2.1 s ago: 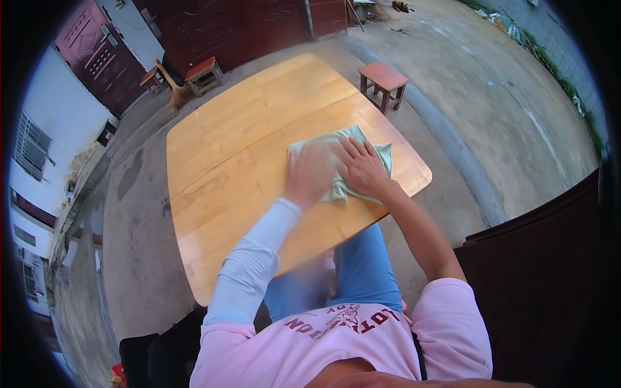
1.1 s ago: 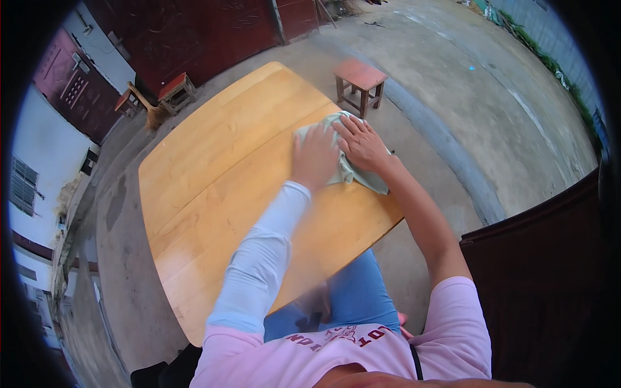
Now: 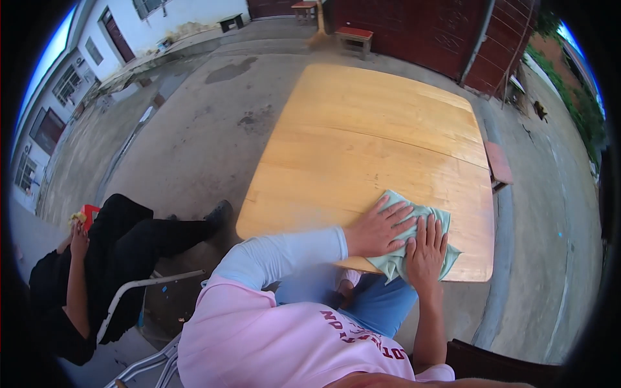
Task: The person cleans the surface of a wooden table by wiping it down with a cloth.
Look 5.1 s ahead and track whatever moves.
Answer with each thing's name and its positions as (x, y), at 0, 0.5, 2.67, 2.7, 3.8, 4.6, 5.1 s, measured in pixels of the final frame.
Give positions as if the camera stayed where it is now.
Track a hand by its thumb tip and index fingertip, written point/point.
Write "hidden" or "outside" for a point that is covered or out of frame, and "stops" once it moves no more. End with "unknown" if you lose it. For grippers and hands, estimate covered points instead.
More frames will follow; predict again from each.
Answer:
light green cloth: (412, 236) (299, 226) (351, 150) (353, 149) (397, 182) (393, 242) (418, 216)
left hand: (401, 241)/(410, 216) (287, 233)/(283, 204) (342, 141)/(339, 122) (343, 139)/(340, 121) (390, 179)/(394, 155) (380, 243)/(393, 216) (410, 211)/(421, 187)
right hand: (411, 239)/(422, 218) (297, 225)/(293, 198) (348, 146)/(353, 129) (349, 145)/(354, 128) (396, 181)/(401, 159) (392, 250)/(405, 225) unknown

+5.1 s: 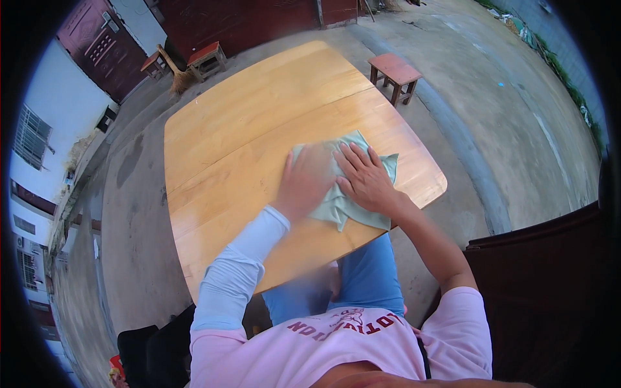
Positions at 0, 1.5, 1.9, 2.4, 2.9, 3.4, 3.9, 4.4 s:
light green cloth: (343, 181) (399, 176) (375, 129) (363, 124) (403, 182) (314, 243) (235, 268) (214, 202)
left hand: (333, 182)/(328, 154) (386, 177)/(382, 149) (371, 123)/(365, 105) (362, 119)/(354, 103) (403, 181)/(400, 157) (313, 271)/(301, 242) (224, 280)/(207, 264) (201, 206)/(191, 193)

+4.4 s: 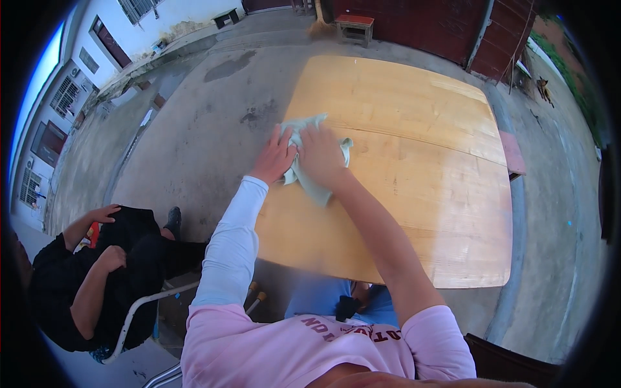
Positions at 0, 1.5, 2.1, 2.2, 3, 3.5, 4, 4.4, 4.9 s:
light green cloth: (309, 155) (323, 174) (337, 169) (338, 190) (358, 185) (370, 157) (362, 247) (374, 218) (385, 152)
left hand: (291, 150)/(289, 132) (312, 168)/(312, 143) (324, 164)/(320, 140) (326, 186)/(322, 159) (346, 186)/(350, 161) (360, 149)/(364, 127) (349, 261)/(356, 231) (362, 217)/(369, 187) (377, 147)/(379, 127)
right hand: (301, 146)/(305, 130) (323, 170)/(326, 152) (333, 169)/(340, 147) (338, 188)/(342, 169) (356, 183)/(359, 162) (367, 150)/(370, 130) (358, 262)/(367, 232) (373, 216)/(378, 186) (383, 153)/(384, 130)

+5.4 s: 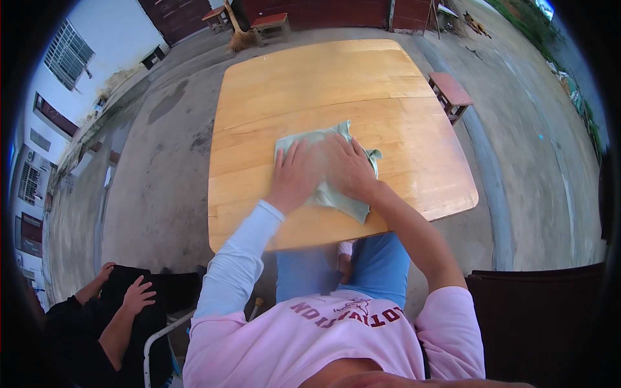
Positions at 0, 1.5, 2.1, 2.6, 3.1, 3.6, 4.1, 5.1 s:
light green cloth: (328, 168) (356, 160) (376, 193) (383, 134) (386, 162) (394, 194) (411, 130) (441, 189)
left hand: (317, 171)/(312, 145) (347, 160)/(347, 136) (365, 197)/(370, 166) (378, 131)/(378, 111) (379, 161)/(380, 136) (385, 206)/(392, 175) (408, 132)/(408, 111) (445, 197)/(451, 174)
right hand: (327, 170)/(324, 145) (354, 161)/(355, 138) (376, 192)/(379, 165) (383, 128)/(384, 112) (385, 160)/(389, 139) (398, 195)/(400, 171) (413, 121)/(413, 108) (452, 197)/(462, 180)

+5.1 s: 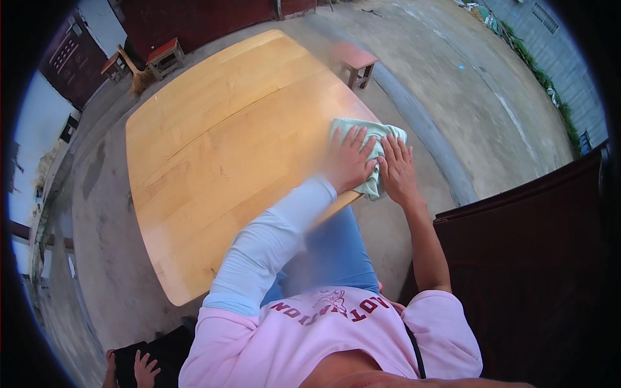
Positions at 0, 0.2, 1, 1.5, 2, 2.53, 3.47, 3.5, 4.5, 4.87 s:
light green cloth: (367, 155) (355, 179) (208, 257) (184, 200) (184, 206) (227, 242) (205, 187) (209, 190) (216, 172) (212, 167)
left hand: (373, 162)/(372, 137) (355, 189)/(354, 161) (202, 272)/(185, 257) (166, 205)/(157, 190) (171, 214)/(155, 201) (214, 256)/(191, 235) (186, 191)/(172, 177) (190, 196)/(175, 181) (200, 173)/(189, 156) (200, 167)/(187, 150)
right hand: (380, 159)/(386, 138) (362, 187)/(370, 162) (209, 267)/(186, 249) (170, 201)/(162, 186) (176, 208)/(166, 192) (220, 254)/(203, 229) (191, 189)/(185, 174) (196, 193)/(188, 177) (203, 170)/(197, 155) (207, 170)/(196, 151)

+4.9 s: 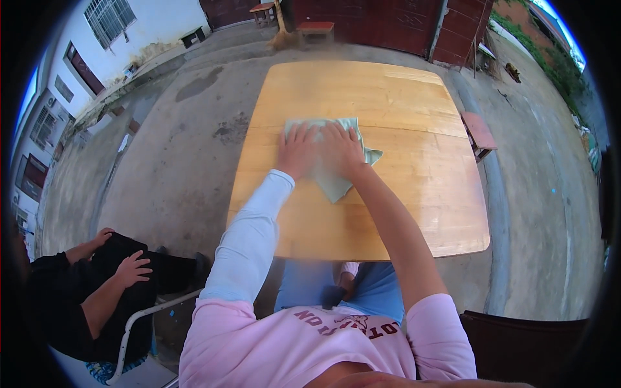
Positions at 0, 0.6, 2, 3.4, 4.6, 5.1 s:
light green cloth: (329, 155) (347, 230) (366, 230) (384, 218) (409, 158) (404, 227)
left hand: (317, 148)/(315, 127) (332, 240)/(333, 208) (351, 241)/(354, 210) (370, 214)/(373, 186) (401, 149)/(404, 131) (392, 224)/(402, 198)
right hand: (324, 155)/(324, 132) (343, 243)/(345, 213) (361, 243)/(365, 214) (381, 217)/(385, 192) (407, 154)/(412, 136) (403, 225)/(413, 203)

